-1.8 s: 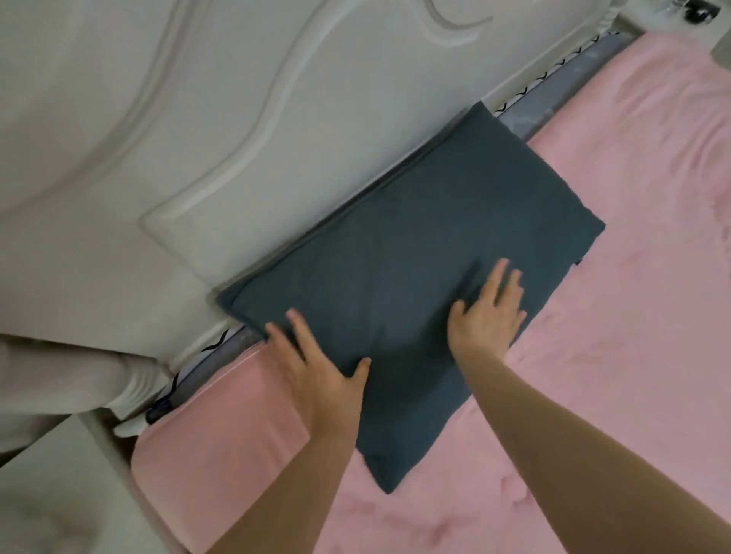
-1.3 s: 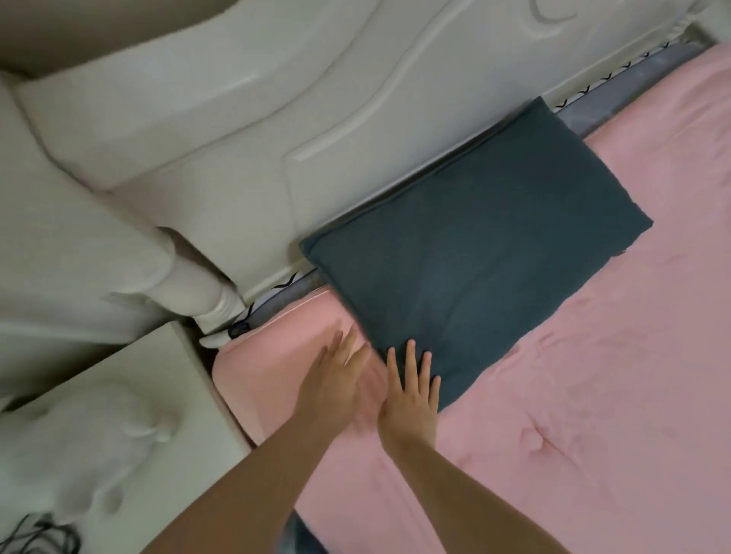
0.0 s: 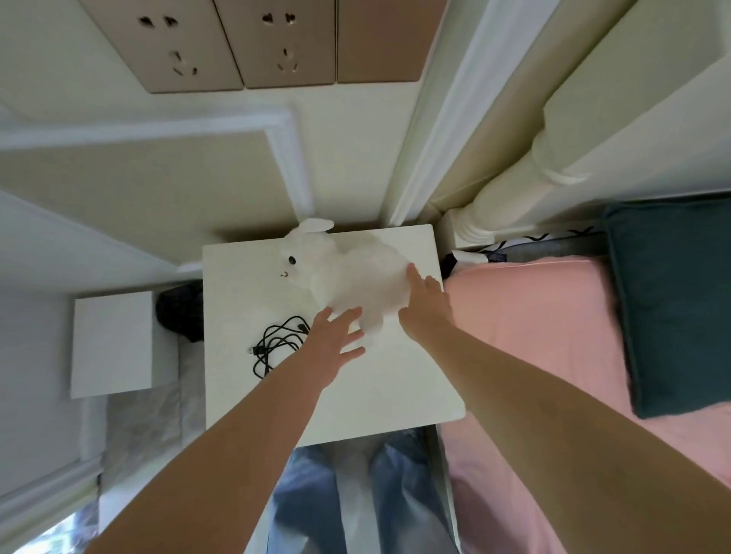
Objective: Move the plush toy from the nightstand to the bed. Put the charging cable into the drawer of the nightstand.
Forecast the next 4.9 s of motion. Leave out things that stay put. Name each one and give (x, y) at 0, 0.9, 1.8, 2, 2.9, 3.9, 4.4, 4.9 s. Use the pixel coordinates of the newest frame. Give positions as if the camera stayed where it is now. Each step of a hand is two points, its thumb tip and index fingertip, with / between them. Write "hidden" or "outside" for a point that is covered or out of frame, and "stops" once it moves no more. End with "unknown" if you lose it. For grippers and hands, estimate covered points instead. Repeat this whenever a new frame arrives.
white plush rabbit: (352, 275) (436, 296) (582, 292) (568, 294) (585, 291) stops
white-fronted wooden nightstand drawer: hidden hidden hidden hidden hidden (327, 440) (329, 420) (334, 457)
left hand: (363, 313)/(336, 307) (450, 275)/(438, 265) (664, 313)/(608, 295) (648, 324)/(595, 300) (498, 373)/(494, 371) (316, 501)/(318, 470) (299, 475)/(309, 440) (301, 502)/(307, 458)
right hand: (413, 307)/(415, 263) (501, 348)/(492, 331) (624, 339)/(673, 326) (605, 346)/(660, 342) (512, 386)/(522, 380) (356, 483)/(342, 441) (345, 434)/(339, 414) (348, 479)/(341, 466)

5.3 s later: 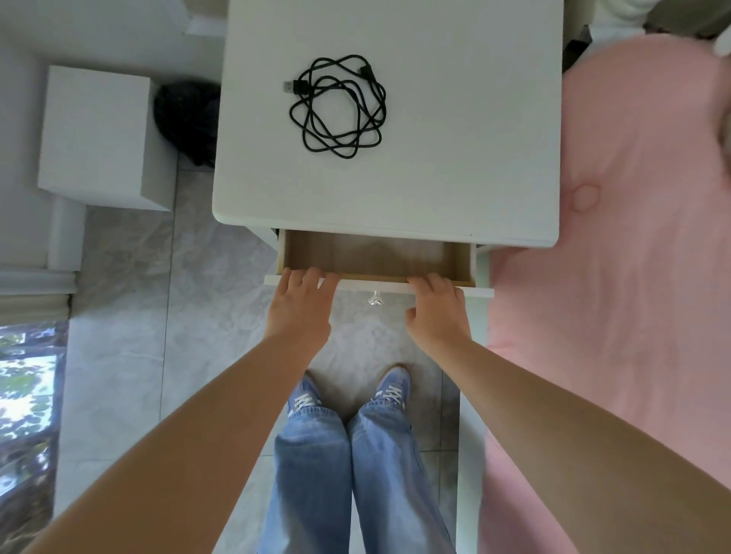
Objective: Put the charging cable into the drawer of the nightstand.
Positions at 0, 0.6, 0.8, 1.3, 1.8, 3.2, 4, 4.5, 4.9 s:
coiled black charging cable: (338, 106) (338, 106) (338, 106) (338, 106) (338, 106) (372, 289) (349, 302) (338, 299) (336, 296)
white-fronted wooden nightstand drawer: (377, 265) (377, 291) (377, 300) (376, 306) stops
left hand: (320, 311)/(335, 267) (319, 337)/(329, 318) (316, 341)/(322, 337) (320, 366)/(324, 360) (333, 197)/(348, 156) (351, 315)/(347, 274) (326, 289)/(324, 276) (306, 305)/(301, 271) (330, 338)/(337, 332)
right hand: (415, 304)/(412, 277) (417, 331)/(407, 333) (420, 339)/(409, 352) (423, 364)/(424, 383) (390, 279)/(371, 277) (382, 279)/(380, 273) (361, 304)/(366, 293) (368, 324)/(375, 296) (417, 359)/(414, 346)

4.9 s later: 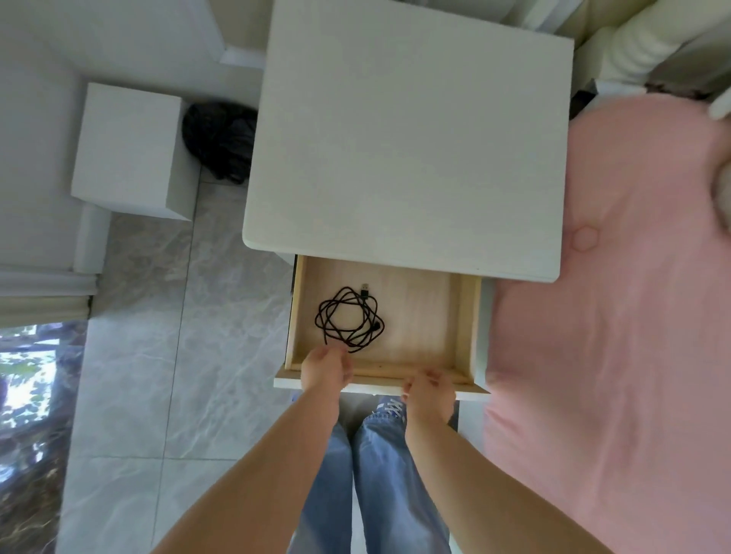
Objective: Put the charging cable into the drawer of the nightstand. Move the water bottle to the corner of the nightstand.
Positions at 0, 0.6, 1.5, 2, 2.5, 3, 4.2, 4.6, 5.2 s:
white-fronted wooden nightstand drawer: (386, 331) (385, 329) (385, 270) (384, 269) (409, 273) (409, 273) hidden hidden hidden
left hand: (341, 357)/(348, 351) (321, 375)/(328, 381) (346, 241)/(335, 251) (344, 241)/(338, 243) (383, 272)/(380, 276) outside unknown
right hand: (422, 380)/(419, 367) (415, 397)/(406, 395) (410, 257)/(417, 262) (411, 244)/(411, 256) (432, 268)/(419, 268) outside unknown

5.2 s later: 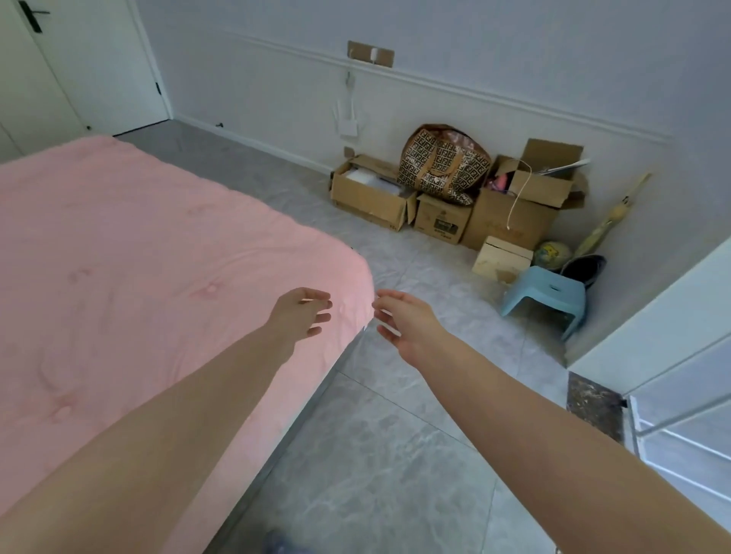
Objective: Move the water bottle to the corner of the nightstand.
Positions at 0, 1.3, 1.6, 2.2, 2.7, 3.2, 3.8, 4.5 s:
left hand: (326, 304)/(329, 298) (426, 170)/(427, 165) (429, 160)/(432, 157) (407, 129)/(411, 130) (396, 105)/(398, 104) (348, 91)/(350, 94) (298, 76)/(301, 78) (241, 58)/(241, 58)
right hand: (373, 306)/(375, 293) (463, 170)/(463, 166) (464, 149)/(464, 145) (431, 114)/(431, 112) (414, 97)/(414, 95) (364, 88)/(363, 88) (310, 65)/(309, 64) (252, 52)/(253, 50)

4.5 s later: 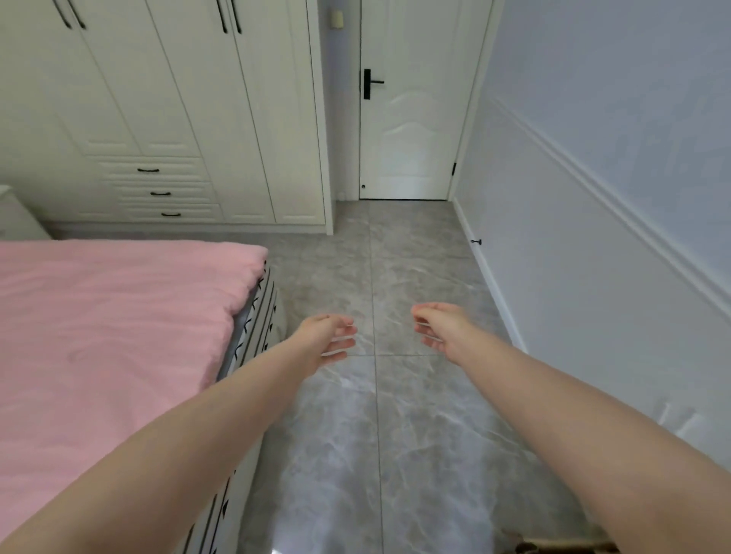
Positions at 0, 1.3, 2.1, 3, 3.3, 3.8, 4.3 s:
left hand: (352, 324)/(353, 323) (324, 158)/(324, 160) (269, 127)/(270, 127) (241, 110)/(243, 109) (206, 108)/(207, 108) (148, 107)/(149, 108) (87, 110)/(89, 111)
right hand: (412, 310)/(414, 309) (347, 148)/(349, 147) (288, 117)/(288, 116) (250, 101)/(251, 102) (217, 97)/(218, 97) (157, 97)/(158, 96) (93, 98)/(94, 97)

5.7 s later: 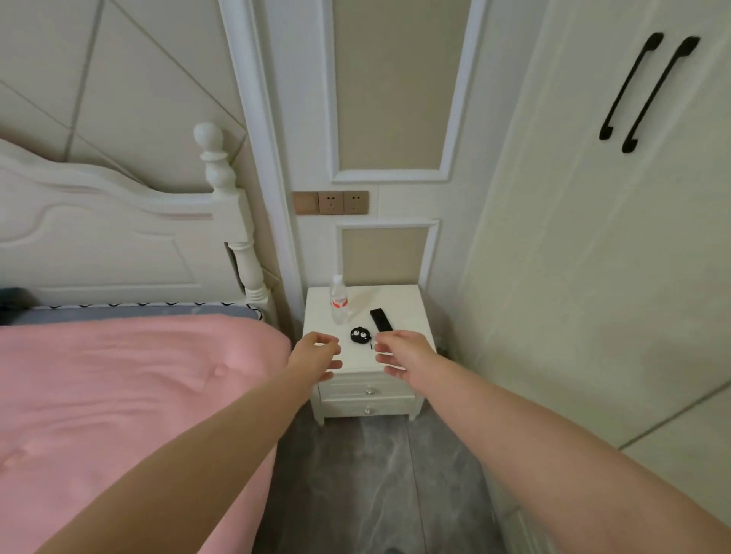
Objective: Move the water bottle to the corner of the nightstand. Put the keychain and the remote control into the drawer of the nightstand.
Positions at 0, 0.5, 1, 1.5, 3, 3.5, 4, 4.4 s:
clear water bottle with red label: (338, 300) (338, 300) (338, 300) (337, 295) (312, 271) stops
left hand: (333, 345)/(336, 340) (312, 290)/(312, 288) (319, 286)/(316, 284) (331, 310)/(327, 307) (316, 330)/(323, 326) (310, 324)/(314, 320) (327, 351)/(331, 352) (345, 386)/(346, 388)
right hand: (374, 337)/(374, 338) (340, 278)/(341, 278) (340, 280)/(348, 271) (336, 303)/(344, 285) (307, 283)/(316, 272) (317, 298)/(327, 287) (353, 337)/(351, 336) (371, 376)/(368, 376)

